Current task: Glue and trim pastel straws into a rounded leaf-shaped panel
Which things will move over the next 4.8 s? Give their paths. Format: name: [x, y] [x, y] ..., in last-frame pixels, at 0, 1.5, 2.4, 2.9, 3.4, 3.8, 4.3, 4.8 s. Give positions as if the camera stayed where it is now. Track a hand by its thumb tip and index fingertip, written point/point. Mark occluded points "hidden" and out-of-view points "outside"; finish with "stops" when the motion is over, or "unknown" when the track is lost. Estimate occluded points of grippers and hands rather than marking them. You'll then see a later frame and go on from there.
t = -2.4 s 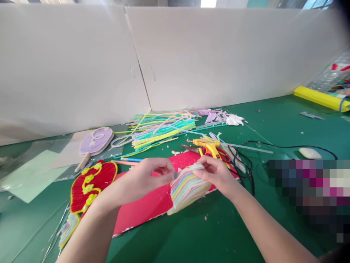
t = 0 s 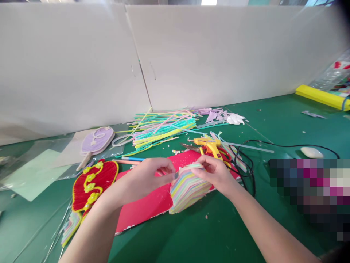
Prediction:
pastel striped leaf-shaped panel: [189, 188] [188, 186] [188, 187] [189, 182] [192, 181] [191, 181] [190, 180] [188, 180]
left hand: [177, 174]/[173, 180] [170, 158]/[166, 168] [173, 163]/[166, 165] [167, 170]/[167, 164] [162, 164]/[166, 162] [168, 160]/[161, 164] [168, 162]/[165, 164] [169, 154]/[168, 153]
right hand: [192, 171]/[197, 172] [192, 171]/[197, 172] [191, 171]/[196, 172] [196, 168]/[200, 167] [202, 164]/[205, 166] [198, 165]/[202, 166] [197, 165]/[200, 166] [195, 165]/[198, 166]

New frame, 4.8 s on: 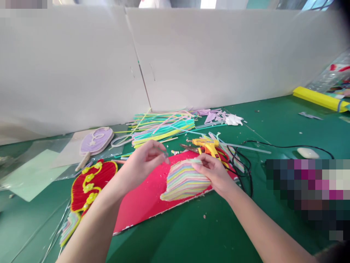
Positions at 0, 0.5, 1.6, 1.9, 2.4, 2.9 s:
pastel striped leaf-shaped panel: [186, 180] [189, 155] [154, 183] [154, 189] [154, 190] [146, 189]
yellow hot glue gun: [208, 145] [208, 145] [208, 145] [208, 145] [244, 123] [248, 137]
left hand: [168, 154]/[167, 153] [159, 161]/[159, 164] [136, 193]/[130, 173] [136, 191]/[131, 172] [135, 191]/[131, 172] [125, 189]/[126, 176]
right hand: [193, 165]/[197, 166] [202, 152]/[204, 151] [197, 174]/[197, 172] [211, 156]/[213, 156] [244, 135]/[249, 135] [197, 164]/[195, 155]

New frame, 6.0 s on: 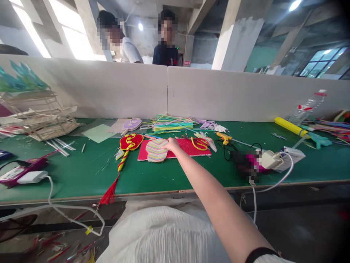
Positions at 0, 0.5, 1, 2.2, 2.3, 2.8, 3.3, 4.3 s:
pastel striped leaf-shaped panel: [156, 150] [160, 145] [169, 142] [165, 146] [166, 145] [160, 143] [166, 147] [163, 147]
scissors with yellow and red handles: [197, 143] [197, 143] [197, 143] [197, 139] [200, 136] [172, 145] [183, 137] [181, 142]
right hand: [164, 142]/[166, 142] [165, 142]/[168, 139] [175, 136]/[176, 137] [198, 139]/[199, 137] [196, 138]/[198, 137] [168, 145]/[169, 148] [175, 142]/[178, 138] [173, 145]/[177, 142]

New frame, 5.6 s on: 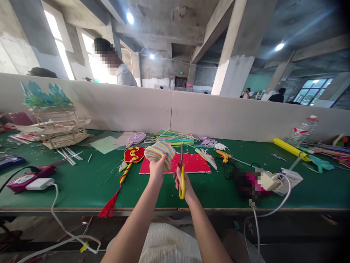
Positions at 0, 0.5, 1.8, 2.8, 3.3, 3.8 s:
right hand: [177, 167]/[175, 175] [174, 171]/[177, 183] [177, 171]/[176, 182] [177, 171]/[179, 184] unknown

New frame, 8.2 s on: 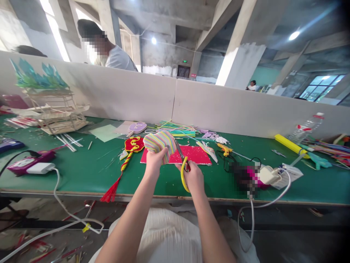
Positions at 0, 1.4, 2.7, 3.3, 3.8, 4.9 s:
pastel striped leaf-shaped panel: [161, 145] [162, 144] [162, 145] [169, 152] [171, 156] [160, 147]
scissors with yellow and red handles: [184, 163] [184, 162] [185, 163] [208, 163] [215, 165] [217, 169]
left hand: [169, 147]/[163, 142] [170, 147]/[165, 141] [170, 148]/[165, 142] [172, 152]/[169, 149] [171, 139]/[170, 138] [153, 142]/[155, 144]
right hand: [180, 164]/[185, 169] [179, 163]/[184, 166] [180, 164]/[185, 167] [205, 165]/[209, 170] [216, 168]/[220, 170] [158, 159]/[157, 154]

